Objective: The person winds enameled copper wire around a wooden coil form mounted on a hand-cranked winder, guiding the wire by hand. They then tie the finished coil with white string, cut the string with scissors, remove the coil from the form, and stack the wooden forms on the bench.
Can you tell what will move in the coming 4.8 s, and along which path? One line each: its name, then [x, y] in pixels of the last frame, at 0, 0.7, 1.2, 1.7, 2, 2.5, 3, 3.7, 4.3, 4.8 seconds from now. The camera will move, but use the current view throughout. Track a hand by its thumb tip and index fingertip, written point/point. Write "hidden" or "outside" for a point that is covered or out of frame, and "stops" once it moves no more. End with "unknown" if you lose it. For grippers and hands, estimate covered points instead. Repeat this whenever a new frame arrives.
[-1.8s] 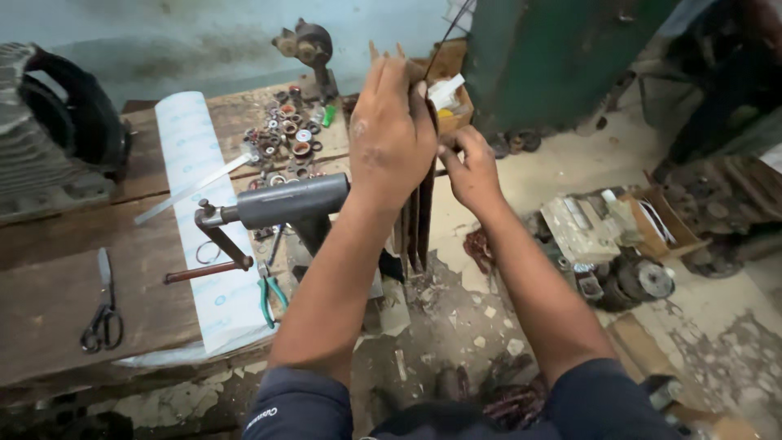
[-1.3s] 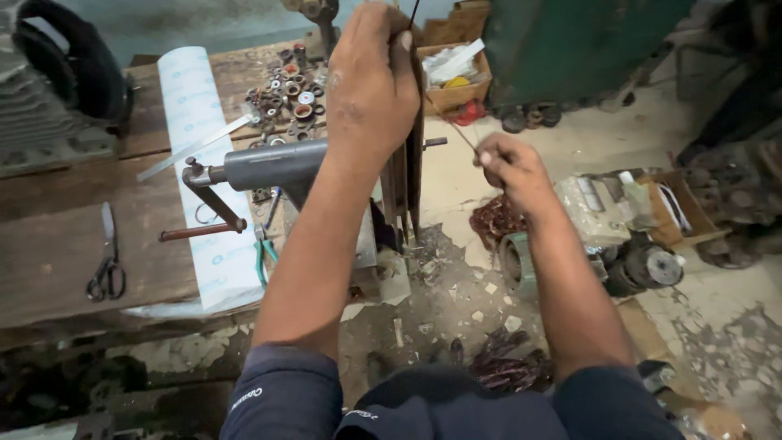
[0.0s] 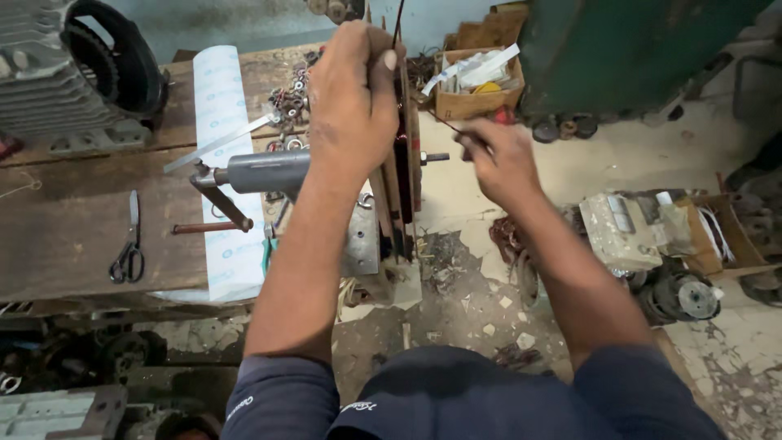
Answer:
enameled copper wire: [445, 122] [452, 137] [438, 110] [452, 143] [450, 137] [442, 138] [414, 106] [441, 124] [447, 126] [410, 84]
left hand: [384, 55]/[384, 50] [393, 55]/[392, 47] [393, 55]/[392, 51] [381, 63]/[385, 57] [379, 71]/[385, 60] [376, 61]/[376, 61] [375, 63]/[375, 61] [373, 64]/[376, 65] [365, 64]/[368, 63] [373, 73]/[377, 67]
right hand: [466, 140]/[461, 134] [567, 196]/[571, 192] [443, 113]/[431, 120] [495, 189]/[492, 192] [572, 261]/[568, 250] [424, 95]/[418, 101] [417, 113]/[419, 117] [612, 252]/[614, 249] [420, 169]/[429, 134] [425, 90]/[419, 83]

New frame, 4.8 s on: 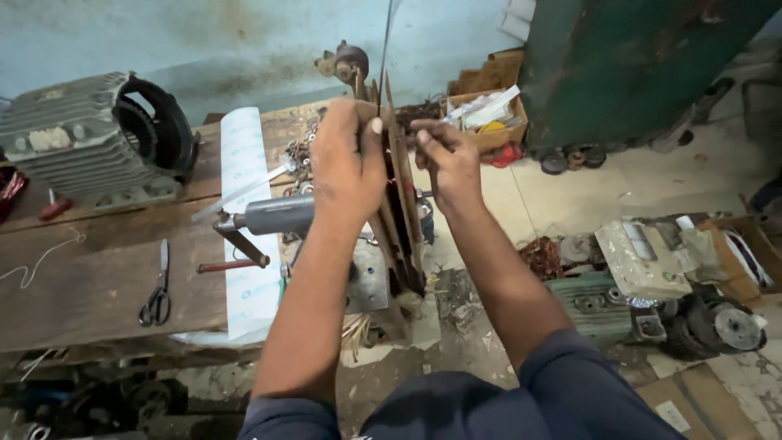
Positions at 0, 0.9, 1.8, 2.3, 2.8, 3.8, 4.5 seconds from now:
enameled copper wire: [407, 130] [409, 58] [408, 77] [418, 56] [411, 73] [398, 95] [396, 97]
left hand: [370, 122]/[373, 117] [383, 119]/[386, 111] [381, 118]/[379, 109] [401, 77]/[412, 69] [403, 69]/[409, 56] [339, 403]/[378, 364] [412, 357]/[407, 342]
right hand: [423, 134]/[418, 128] outside [412, 108]/[410, 106] [422, 88]/[414, 84] [407, 77]/[408, 56] [412, 98]/[411, 91] [413, 100]/[410, 92]

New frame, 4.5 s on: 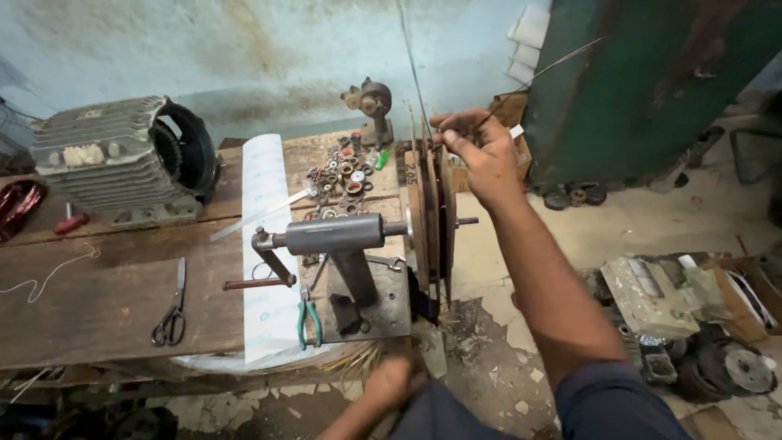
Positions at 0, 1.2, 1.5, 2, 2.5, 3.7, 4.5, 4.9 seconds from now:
enameled copper wire: [434, 132] [431, 140] [429, 142] [428, 142] [428, 143] [420, 145] [467, 94] [450, 92]
left hand: [427, 389]/[421, 374] [422, 367]/[421, 352] outside [378, 399]/[376, 393] [408, 373]/[417, 362] [399, 121]/[404, 124] [439, 124]/[452, 100] [438, 117]/[434, 99]
right hand: [449, 136]/[448, 128] [446, 136]/[445, 129] [446, 134]/[442, 119] [449, 133]/[448, 118] [448, 133]/[444, 117] [473, 135]/[483, 115] [436, 104]/[449, 75] [437, 124]/[444, 104]

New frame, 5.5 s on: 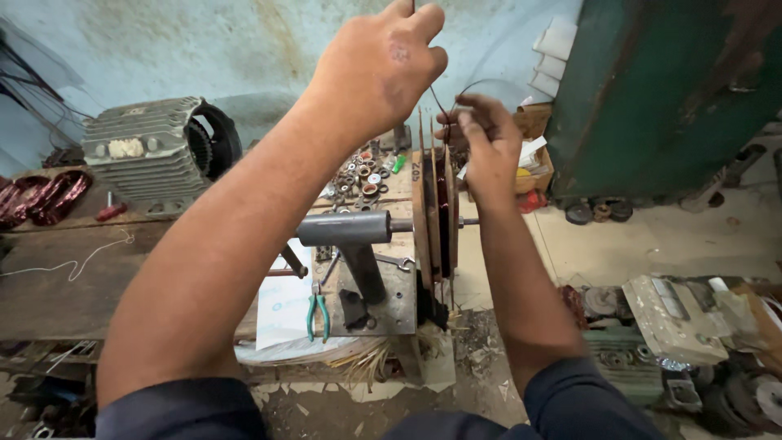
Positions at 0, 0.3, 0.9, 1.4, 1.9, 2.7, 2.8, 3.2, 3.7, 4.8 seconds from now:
enameled copper wire: [441, 110] [437, 107] [433, 111] [431, 118] [446, 123] [458, 82] [454, 81] [447, 96] [466, 64] [451, 99]
left hand: [420, 74]/[418, 72] [406, 75]/[408, 73] [380, 78]/[387, 69] [365, 80]/[370, 76] [470, 71]/[470, 60] [450, 66]/outside [438, 74]/outside [441, 80]/[441, 66] [452, 67]/[447, 50] [466, 59]/[460, 51]
right hand: [464, 113]/[461, 95] [441, 117]/[454, 99] [456, 101]/[454, 91] [470, 100]/[466, 95] [458, 87]/[454, 93] [460, 90]/[460, 75] [458, 89]/[462, 82] [463, 85]/[467, 74] [467, 75]/[464, 61] [457, 65]/[457, 68]

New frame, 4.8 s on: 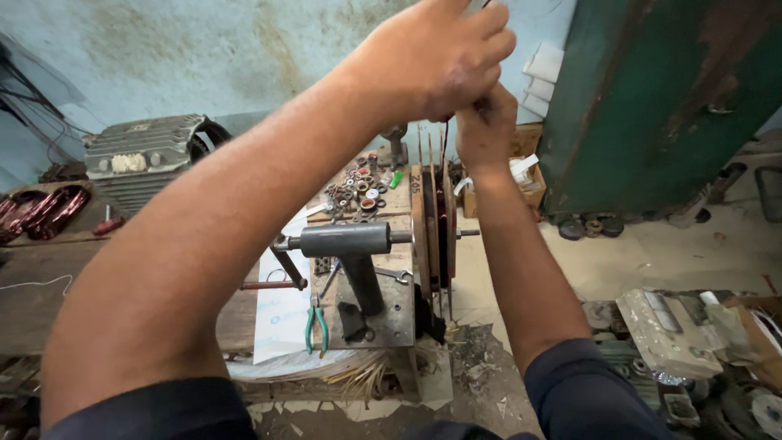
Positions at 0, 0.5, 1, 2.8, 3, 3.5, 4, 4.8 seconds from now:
enameled copper wire: [450, 120] [468, 76] [440, 130] stops
large silver open-ended wrench: hidden hidden hidden hidden hidden [574, 434] [562, 438] outside
left hand: [464, 83]/[459, 76] [435, 72]/[462, 54] [348, 122]/[336, 92] [257, 242]/[262, 241] [241, 268]/[248, 258] outside outside/[518, 432] outside
right hand: [455, 88]/[455, 91] [470, 74]/[466, 70] [458, 86]/[459, 74] [559, 420]/[566, 414] outside outside outside outside

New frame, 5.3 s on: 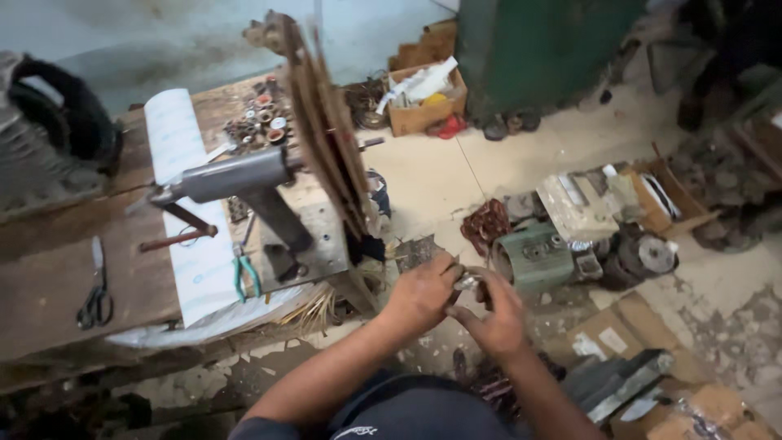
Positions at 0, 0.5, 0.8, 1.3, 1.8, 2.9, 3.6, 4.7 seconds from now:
large silver open-ended wrench: [468, 284] [433, 247] [487, 149] [380, 110] [359, 86] [362, 151] [452, 191] [432, 268]
left hand: [454, 291]/[457, 274] [402, 280]/[397, 242] [179, 221]/[147, 207] [142, 202]/[184, 197] [134, 200]/[178, 197] [135, 205]/[180, 201] [227, 226]/[189, 214] [378, 274]/[387, 270]
right hand: [450, 311]/[473, 274] [423, 248]/[436, 230] [514, 180]/[538, 171] [381, 98]/[389, 73] [351, 53]/[364, 25] [363, 149]/[370, 141] [480, 215]/[492, 203] [450, 249]/[463, 244]

